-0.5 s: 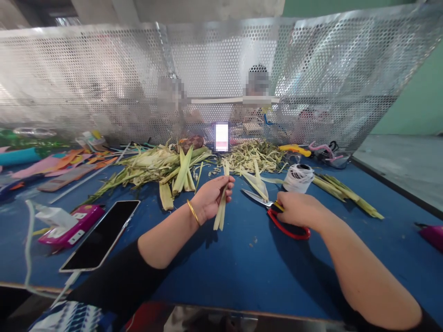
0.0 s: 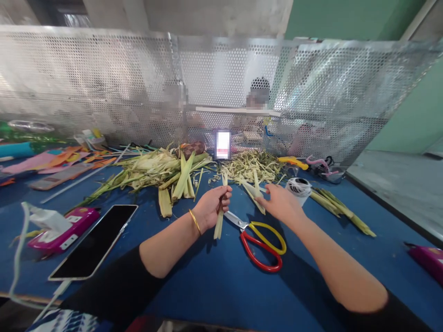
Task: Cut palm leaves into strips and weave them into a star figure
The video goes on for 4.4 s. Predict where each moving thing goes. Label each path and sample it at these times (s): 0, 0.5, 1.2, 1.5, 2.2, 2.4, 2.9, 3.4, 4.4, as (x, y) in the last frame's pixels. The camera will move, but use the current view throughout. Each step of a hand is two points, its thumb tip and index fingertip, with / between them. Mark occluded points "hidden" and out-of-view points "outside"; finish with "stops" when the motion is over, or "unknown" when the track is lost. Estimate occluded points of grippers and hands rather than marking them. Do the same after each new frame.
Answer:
bundle of thin palm leaf strips: (221, 207) (219, 207) (221, 210) (223, 214) (223, 216) (223, 217) (225, 227) (223, 217) (217, 213)
spool of white thread: (298, 190) (298, 190) (298, 190) (298, 190) (298, 190) (298, 190) (298, 190) (277, 196) (298, 196)
pale palm leaf offcuts: (255, 194) (256, 193) (209, 186) stops
left hand: (228, 189)/(230, 191) (226, 186)/(228, 190) (227, 191)/(229, 192) (231, 195)/(233, 197) (232, 196)/(234, 199) (232, 197)/(235, 200) (245, 207)/(243, 213) (235, 200)/(236, 202) (229, 195)/(230, 196)
right hand: (257, 197)/(263, 194) (261, 198)/(263, 201) (281, 202)/(272, 202) (268, 199)/(266, 201) (266, 195)/(265, 198) (263, 197)/(262, 199) (238, 225)/(238, 230) (266, 191)/(286, 183) (259, 242)/(255, 222)

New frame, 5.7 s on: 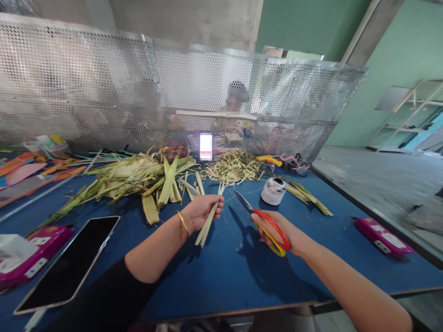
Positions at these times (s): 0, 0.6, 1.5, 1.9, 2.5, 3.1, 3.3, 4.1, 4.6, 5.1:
bundle of thin palm leaf strips: (210, 218) (208, 212) (215, 218) (224, 202) (228, 215) (221, 199) (221, 201) (219, 199) (229, 206) (220, 199)
scissors with red and yellow handles: (265, 225) (274, 236) (279, 230) stops
left hand: (222, 198)/(223, 201) (223, 196)/(222, 201) (233, 203)/(234, 208) (227, 201)/(228, 212) (234, 215)/(235, 226) (226, 198)/(227, 207) (227, 199)/(228, 206) (223, 196)/(225, 203) (236, 206)/(237, 213) (225, 197)/(228, 201)
right hand: (248, 213)/(253, 222) (276, 235)/(276, 232) (240, 195)/(240, 201) (243, 196)/(244, 202) (240, 202)/(243, 208) (235, 208)/(233, 215) (235, 209)/(236, 218) (237, 206)/(236, 213) (237, 203)/(240, 208) (234, 208)/(232, 216)

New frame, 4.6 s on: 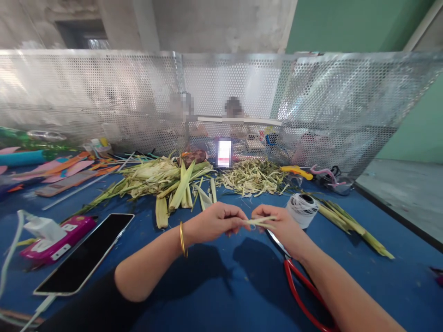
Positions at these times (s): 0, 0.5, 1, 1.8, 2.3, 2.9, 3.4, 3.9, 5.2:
bundle of thin palm leaf strips: (239, 222) (231, 211) (241, 225) (226, 220) (232, 212) (232, 214) (233, 218) (224, 235) (232, 248)
left hand: (247, 223)/(249, 232) (237, 210)/(240, 215) (251, 226)/(251, 231) (240, 223)/(243, 228) (242, 210)/(243, 214) (241, 211)/(243, 216) (242, 214)/(243, 220) (242, 215)/(243, 218) (241, 220)/(244, 221)
right hand: (250, 219)/(253, 226) (245, 225)/(243, 234) (253, 216)/(254, 222) (250, 223)/(246, 231) (246, 219)/(247, 227) (250, 221)/(246, 227) (250, 225)/(244, 223) (249, 222)/(245, 229) (245, 225)/(247, 232)

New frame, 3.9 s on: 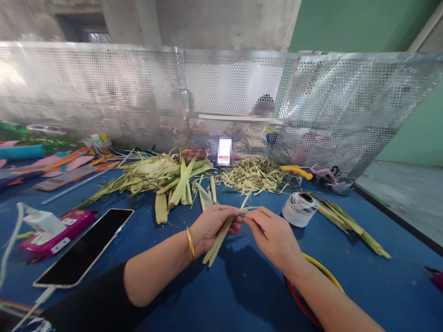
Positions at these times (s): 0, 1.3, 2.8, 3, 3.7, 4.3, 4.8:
bundle of thin palm leaf strips: (224, 231) (231, 244) (231, 250) (233, 258) (226, 262) stops
left hand: (242, 212)/(242, 215) (240, 218)/(243, 219) (244, 223)/(240, 220) (246, 232)/(245, 224) (239, 230)/(239, 234) (229, 225)/(231, 229) (228, 223)/(229, 227)
right hand: (248, 219)/(244, 226) (244, 222)/(246, 229) (241, 226)/(245, 240) (244, 221)/(248, 235) (246, 229)/(240, 227) (242, 232)/(230, 229) (243, 233)/(228, 227)

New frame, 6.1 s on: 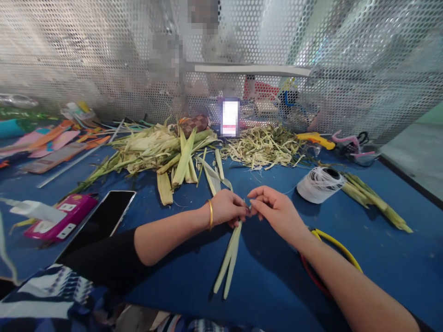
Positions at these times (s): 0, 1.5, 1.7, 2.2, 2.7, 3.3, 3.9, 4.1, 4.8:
bundle of thin palm leaf strips: (233, 251) (233, 241) (233, 243) (231, 243) (230, 235) (228, 236) (229, 225) (230, 221) (229, 227)
left hand: (248, 215)/(249, 219) (248, 208)/(247, 207) (250, 210)/(247, 208) (251, 213)/(249, 210) (246, 209)/(249, 208) (249, 203)/(248, 206) (241, 196)/(242, 200) (238, 195)/(236, 201) (243, 190)/(240, 196)
right hand: (251, 203)/(248, 200) (250, 212)/(256, 222) (258, 199)/(250, 193) (253, 210)/(244, 201) (255, 209)/(247, 201) (251, 208)/(244, 204) (255, 201)/(256, 208) (258, 201)/(261, 210) (250, 206)/(251, 213)

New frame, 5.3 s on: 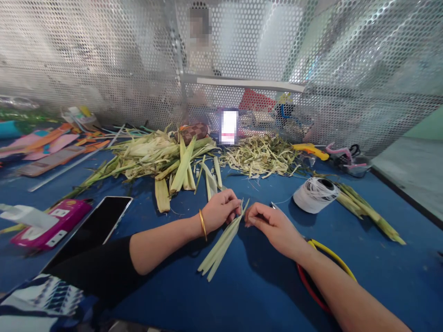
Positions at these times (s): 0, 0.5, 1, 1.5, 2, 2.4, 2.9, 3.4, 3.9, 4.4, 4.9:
left hand: (242, 201)/(238, 206) (243, 201)/(239, 209) (246, 213)/(246, 215) (249, 215)/(245, 217) (250, 209)/(243, 210) (248, 211)/(243, 208) (249, 212)/(244, 209) (251, 212)/(244, 210) (249, 209)/(248, 207) (246, 210)/(248, 208) (247, 209)/(248, 202)
right hand: (247, 217)/(250, 226) (248, 216)/(250, 224) (250, 211)/(250, 217) (249, 214)/(245, 209) (251, 212)/(250, 217) (249, 215)/(249, 220) (253, 210)/(249, 209) (248, 214)/(245, 206) (252, 208)/(248, 205) (244, 213)/(246, 206) (246, 211)/(248, 205)

